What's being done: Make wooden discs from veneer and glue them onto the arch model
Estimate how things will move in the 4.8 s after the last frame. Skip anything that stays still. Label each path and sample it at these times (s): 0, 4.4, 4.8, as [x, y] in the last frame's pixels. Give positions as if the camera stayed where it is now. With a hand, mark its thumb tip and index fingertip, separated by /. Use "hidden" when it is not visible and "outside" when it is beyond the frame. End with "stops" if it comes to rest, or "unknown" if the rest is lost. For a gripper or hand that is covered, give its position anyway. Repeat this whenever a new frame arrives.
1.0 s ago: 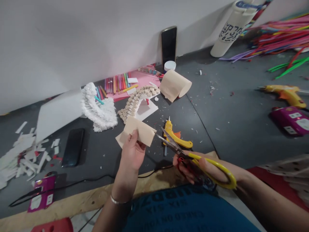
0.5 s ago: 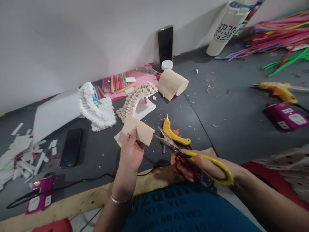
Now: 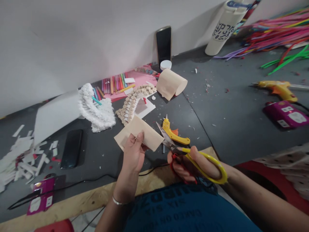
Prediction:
scissors with red and yellow handles: [185, 154] hidden [197, 100]
beige veneer strip: hidden [150, 144] [137, 141]
small beige veneer rectangle: [146, 134] [144, 135] [130, 134]
left hand: [143, 132]/[142, 130] [147, 140]/[147, 141] [134, 137]/[134, 136]

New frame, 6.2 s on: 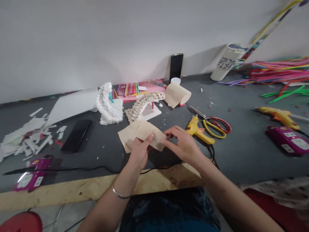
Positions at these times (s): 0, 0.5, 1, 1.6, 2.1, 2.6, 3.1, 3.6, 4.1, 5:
beige veneer strip: [154, 137] [160, 132] [165, 139] [164, 152] [164, 151] [165, 151] [166, 150] [164, 150] [163, 150] [161, 151]
small beige veneer rectangle: [146, 130] [154, 125] stops
left hand: [154, 133]/[152, 130] [151, 122]/[151, 123] [165, 141]/[164, 127] [153, 156]/[156, 158] [154, 152]/[151, 156] [154, 150]/[148, 155] [158, 156]/[159, 155] [159, 153]/[158, 154] [157, 153]/[157, 155] [155, 153]/[154, 155]
right hand: [164, 140]/[165, 137] [173, 135]/[175, 137] [173, 144]/[174, 147] [177, 154]/[175, 157] [178, 152]/[178, 154] [178, 150]/[183, 155] [177, 153]/[175, 153] [172, 151]/[174, 153] [172, 151]/[172, 153] [169, 154]/[170, 153]

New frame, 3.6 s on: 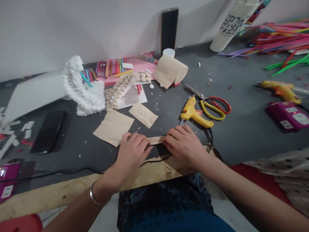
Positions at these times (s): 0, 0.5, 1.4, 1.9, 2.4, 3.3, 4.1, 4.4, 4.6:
left hand: [150, 144]/[149, 146] [147, 144]/[148, 146] [145, 145]/[145, 147] [150, 149]/[149, 144] [144, 147]/[147, 148] [142, 144]/[139, 150] [146, 146]/[146, 147] [146, 141]/[146, 145] [146, 139]/[148, 141]
right hand: [165, 141]/[167, 142] [165, 140]/[165, 142] [161, 144]/[162, 142] [164, 144]/[162, 144] [170, 143]/[167, 145] [170, 139]/[174, 142] [166, 141]/[168, 143] stops

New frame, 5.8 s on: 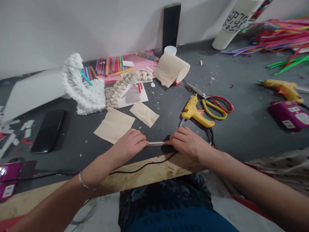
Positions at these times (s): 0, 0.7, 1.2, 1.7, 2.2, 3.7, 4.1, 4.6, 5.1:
beige veneer strip: [157, 143] [158, 143] [157, 143] [157, 144] [150, 133] [140, 130] [137, 130] stops
left hand: [145, 144]/[148, 144] [143, 147]/[148, 147] [146, 147]/[144, 147] [149, 144]/[146, 146] [140, 136]/[142, 138] [135, 131]/[137, 134] [133, 131]/[134, 135] [134, 130]/[136, 134] [134, 129]/[135, 128]
right hand: [170, 144]/[169, 145] [175, 146]/[167, 144] [170, 145]/[174, 149] [169, 142]/[169, 144] [162, 130]/[158, 133] [141, 131]/[141, 133] stops

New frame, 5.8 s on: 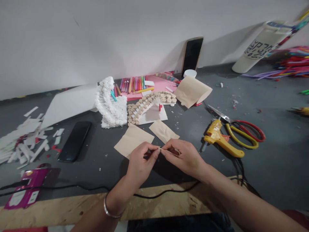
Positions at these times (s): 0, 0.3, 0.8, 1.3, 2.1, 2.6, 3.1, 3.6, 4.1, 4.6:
left hand: [157, 149]/[158, 151] [158, 148]/[157, 153] [158, 148]/[159, 152] [159, 148]/[162, 149] [159, 149]/[162, 146] [159, 150]/[160, 151] [160, 149]/[161, 147] [161, 152]/[159, 152] [164, 156]/[160, 154] [162, 152]/[157, 155]

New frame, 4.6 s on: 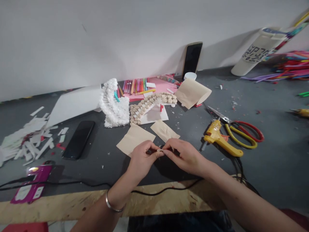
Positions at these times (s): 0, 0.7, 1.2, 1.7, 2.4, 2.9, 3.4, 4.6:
left hand: [163, 150]/[158, 153] [163, 155]/[157, 156] [161, 150]/[165, 146] [159, 146]/[161, 145] [164, 154]/[157, 153] [164, 151]/[158, 151] [169, 158]/[155, 155] [162, 147]/[161, 145]

